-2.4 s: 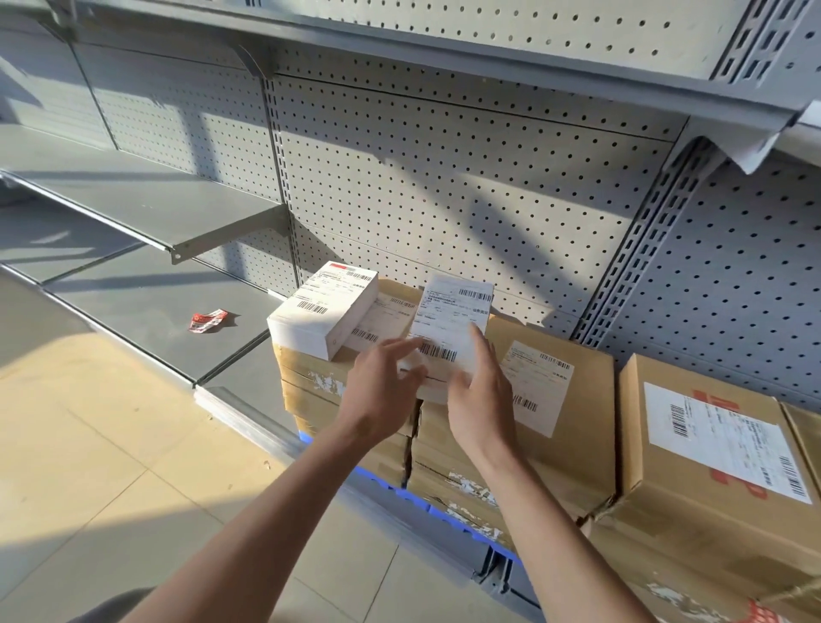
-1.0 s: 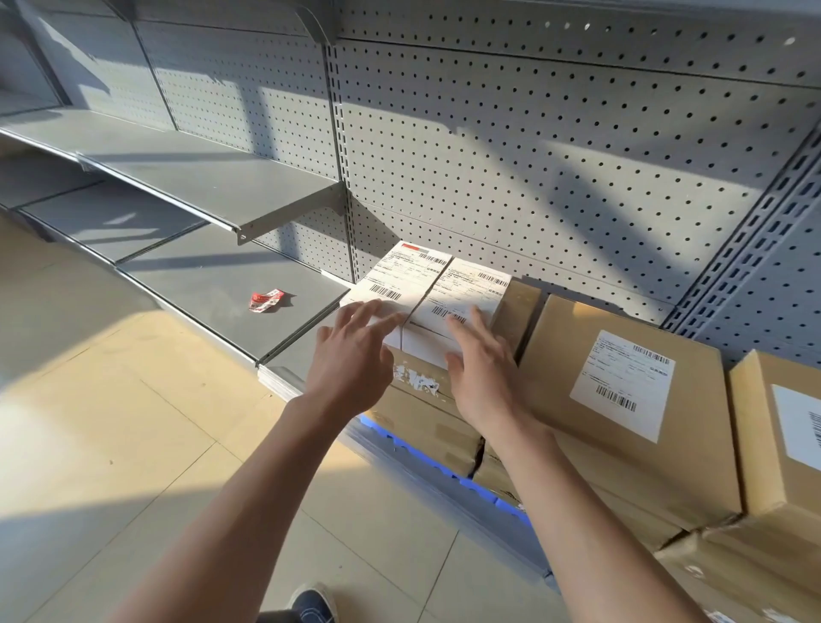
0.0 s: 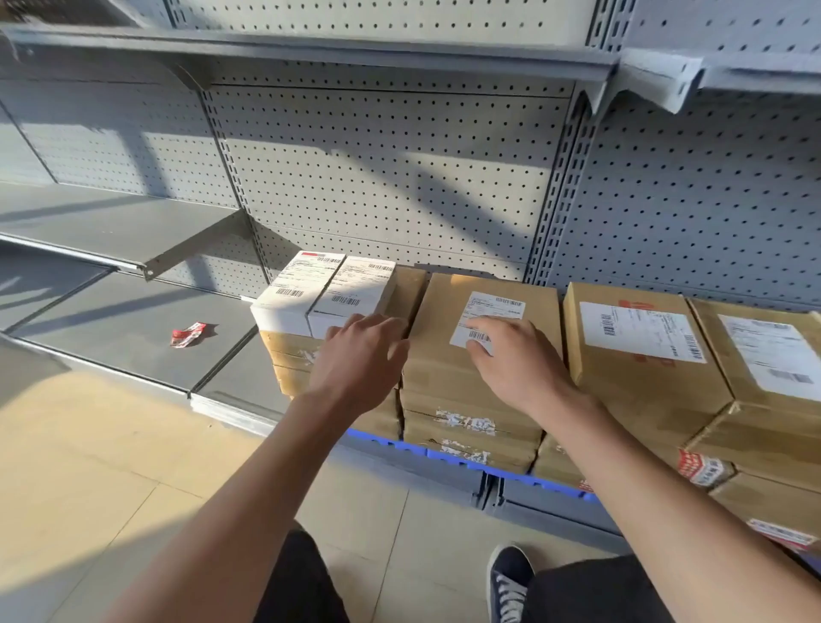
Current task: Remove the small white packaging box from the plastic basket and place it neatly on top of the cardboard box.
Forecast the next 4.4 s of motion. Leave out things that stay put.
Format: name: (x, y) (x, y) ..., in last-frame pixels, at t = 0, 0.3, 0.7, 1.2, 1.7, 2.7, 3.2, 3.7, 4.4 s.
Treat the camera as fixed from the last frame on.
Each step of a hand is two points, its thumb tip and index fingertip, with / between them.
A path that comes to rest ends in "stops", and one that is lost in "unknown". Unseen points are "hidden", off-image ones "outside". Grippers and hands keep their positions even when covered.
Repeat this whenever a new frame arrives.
left hand: (401, 338)/(396, 340) (534, 345)/(532, 317) (741, 365)/(727, 330) outside outside outside outside outside outside
right hand: (474, 339)/(469, 321) (600, 377)/(590, 355) outside outside outside outside outside outside outside

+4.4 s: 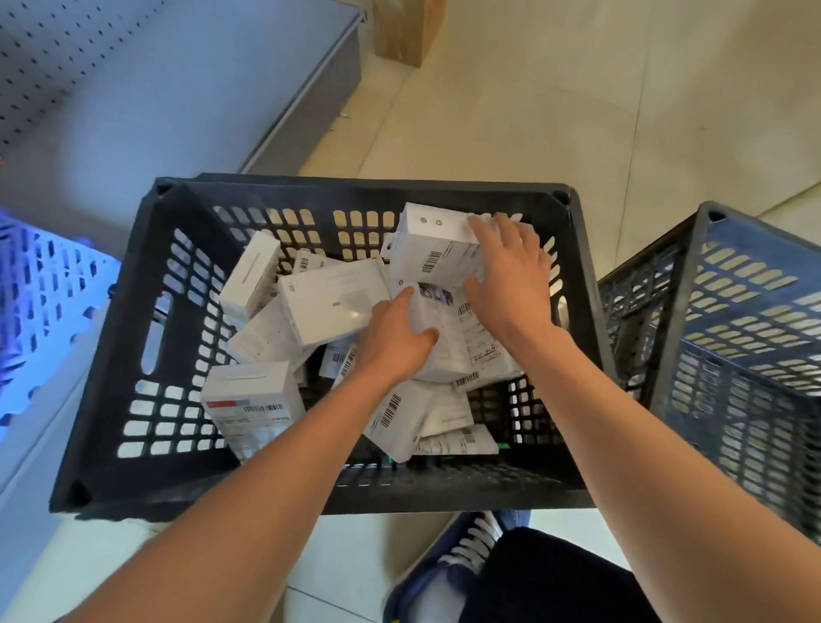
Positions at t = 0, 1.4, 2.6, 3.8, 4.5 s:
white box with photos on back and red-marked label: (436, 328) (281, 403) hidden hidden hidden
white hang-tab box with shipping label: (455, 251) (385, 266) hidden hidden hidden
left hand: (437, 325)/(406, 282) (321, 358)/(283, 290) unknown
right hand: (474, 276)/(478, 218) (420, 286)/(434, 227) unknown

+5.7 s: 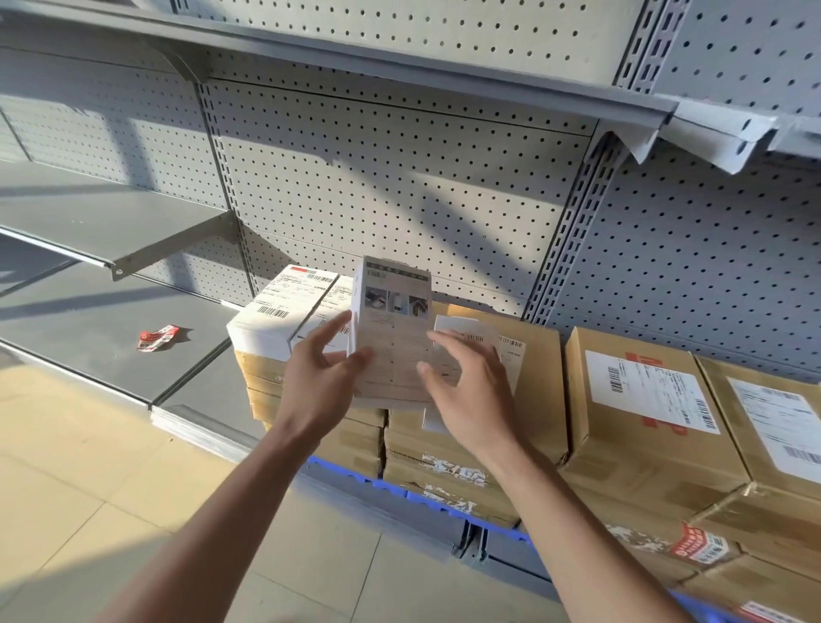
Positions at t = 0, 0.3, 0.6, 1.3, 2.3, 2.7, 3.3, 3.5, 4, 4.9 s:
white box with photos on back and red-marked label: (391, 331) (390, 316) (402, 318) (403, 341) (373, 318) (401, 316) (401, 333) (407, 333) (406, 332) (408, 351)
left hand: (368, 349)/(350, 306) (375, 340)/(348, 308) (376, 324)/(367, 303) (367, 357)/(372, 297) (355, 316)/(356, 293) (368, 347)/(360, 311) (379, 352)/(381, 331) (384, 358)/(390, 336) (383, 373)/(392, 344) (375, 377)/(402, 359)
right hand: (422, 362)/(431, 325) (354, 398)/(401, 323) (387, 368)/(417, 314) (413, 381)/(421, 325) (405, 370)/(425, 304) (411, 356)/(451, 302) (395, 371)/(417, 329) (398, 373)/(421, 332) (395, 369)/(416, 328) (438, 388)/(454, 345)

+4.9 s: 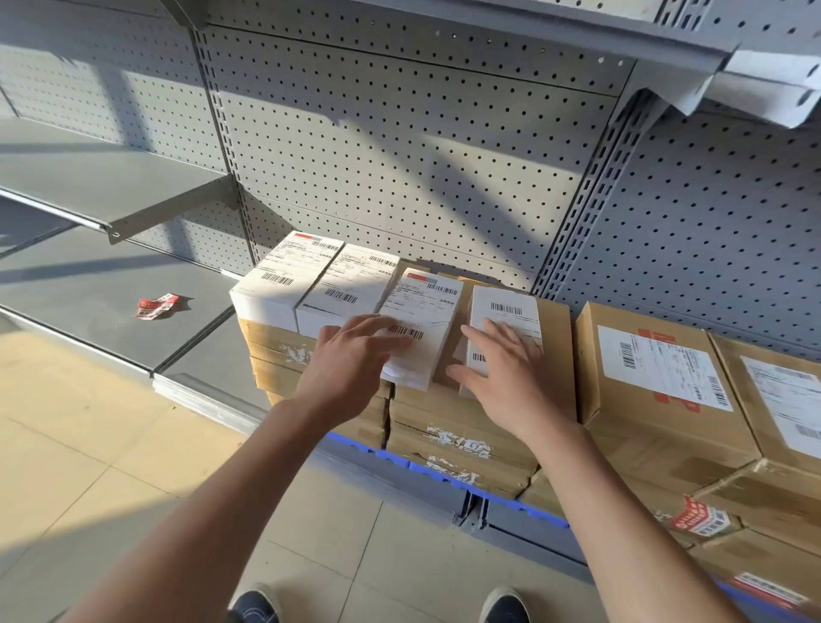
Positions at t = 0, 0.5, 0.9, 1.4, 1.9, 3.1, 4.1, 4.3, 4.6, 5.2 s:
white box with photos on back and red-marked label: (418, 321) (417, 318) (412, 311) (412, 311) (414, 310) (414, 305) (414, 305) (414, 305) (414, 305) hidden
white hang-tab box with shipping label: (503, 337) (503, 337) (503, 337) (503, 337) (497, 325) (484, 323) (479, 335) (479, 335) (479, 335) hidden
left hand: (383, 347)/(411, 329) (398, 349)/(401, 319) (374, 344)/(377, 313) (344, 348)/(375, 313) (389, 350)/(404, 311) (423, 363)/(431, 333) (747, 500)/(732, 434) outside outside unknown
right hand: (448, 359)/(465, 317) (428, 357)/(438, 320) (431, 344)/(438, 311) (433, 346)/(435, 317) (463, 356)/(473, 315) (464, 362)/(467, 321) outside outside outside unknown

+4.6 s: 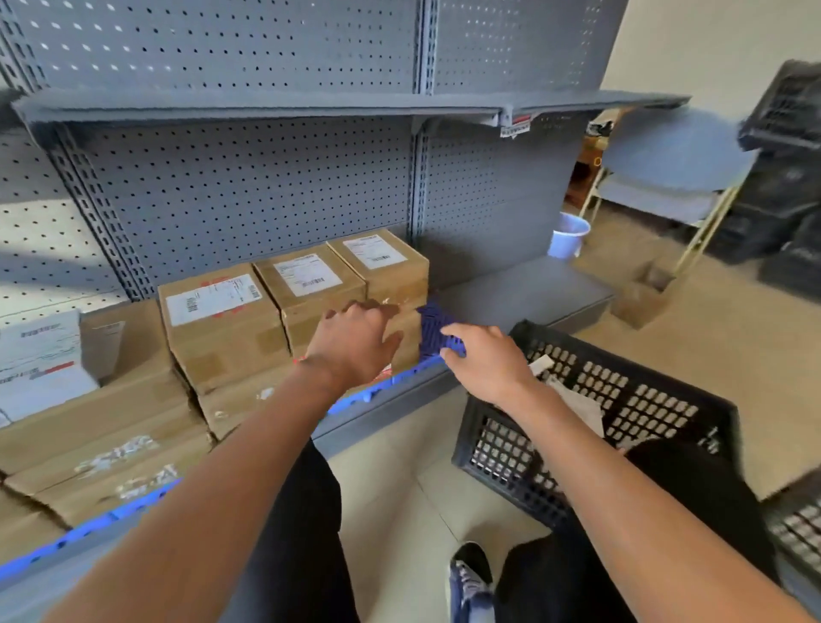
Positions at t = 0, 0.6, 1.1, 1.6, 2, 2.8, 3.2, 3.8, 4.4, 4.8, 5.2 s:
white hang-tab box with red and grey mark: hidden hidden (548, 406) (548, 406) (548, 406) (530, 426) (524, 430) (538, 428) (541, 426) (550, 428) (549, 429)
left hand: (402, 332)/(398, 308) (569, 370)/(567, 351) (606, 426)/(601, 417) (602, 454)/(595, 441) (596, 462)/(587, 449) (535, 431)/(534, 410) (519, 431)/(529, 417) (531, 436)/(552, 428) (538, 435)/(529, 411) (544, 430)/(549, 429) (533, 428)/(546, 425)
right hand: (446, 347)/(441, 332) (611, 397)/(609, 379) (645, 451)/(643, 436) (637, 475)/(642, 467) (635, 486)/(639, 475) (594, 467)/(594, 455) (572, 484)/(563, 450) (572, 480)/(560, 460) (600, 479)/(582, 466) (555, 454)/(554, 434) (555, 447)/(560, 434)

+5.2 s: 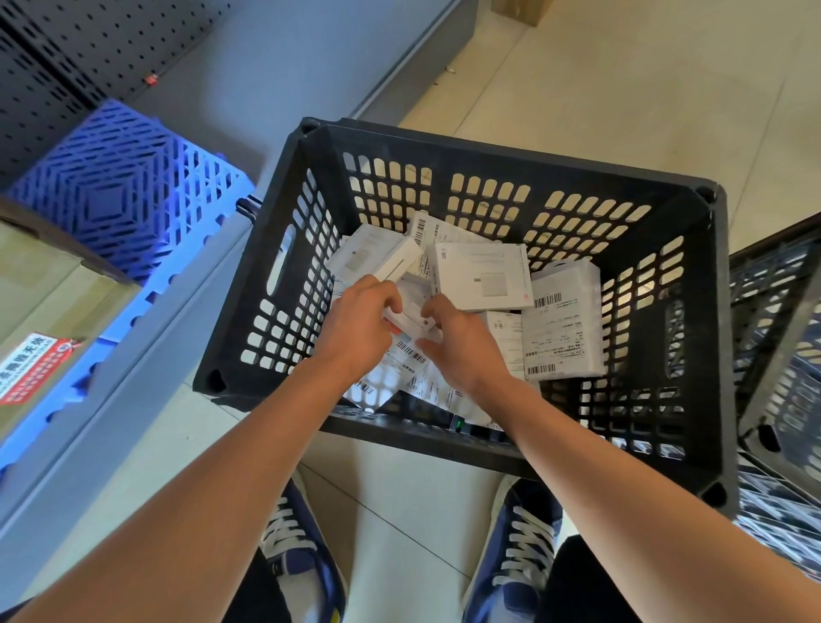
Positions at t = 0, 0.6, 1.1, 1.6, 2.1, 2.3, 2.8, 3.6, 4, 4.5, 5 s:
white hang-tab box with red and grey mark: (389, 356) (404, 350) (444, 314) (464, 308) (477, 314) (485, 314) (489, 301) (487, 299) (481, 303) (468, 322) outside
white box with printed side panel: (590, 316) (590, 316) (590, 316) (590, 316) (590, 316) (590, 316) (590, 316) (573, 306) (584, 301) (665, 328) hidden
flat white box with shipping label: (559, 324) (559, 324) (559, 324) (558, 324) (548, 321) (544, 314) (526, 316) (520, 319) (520, 319) (520, 319) hidden
left hand: (379, 325)/(398, 312) (404, 341)/(407, 309) (443, 356)/(447, 263) (466, 340)/(441, 260) (478, 347)/(451, 272) (488, 344)/(456, 269) (499, 331)/(461, 262) (503, 326)/(460, 263) (496, 330)/(450, 261) (494, 335)/(424, 235) (332, 380)/(139, 211)
right hand: (421, 341)/(426, 313) (450, 315)/(444, 322) (509, 285)/(500, 291) (567, 346)/(577, 307) (551, 339)/(567, 324) (564, 324)/(566, 309) (559, 336)/(551, 308) (538, 344)/(575, 298) (560, 340)/(586, 297) (587, 360)/(637, 281) (486, 418)/(574, 224)

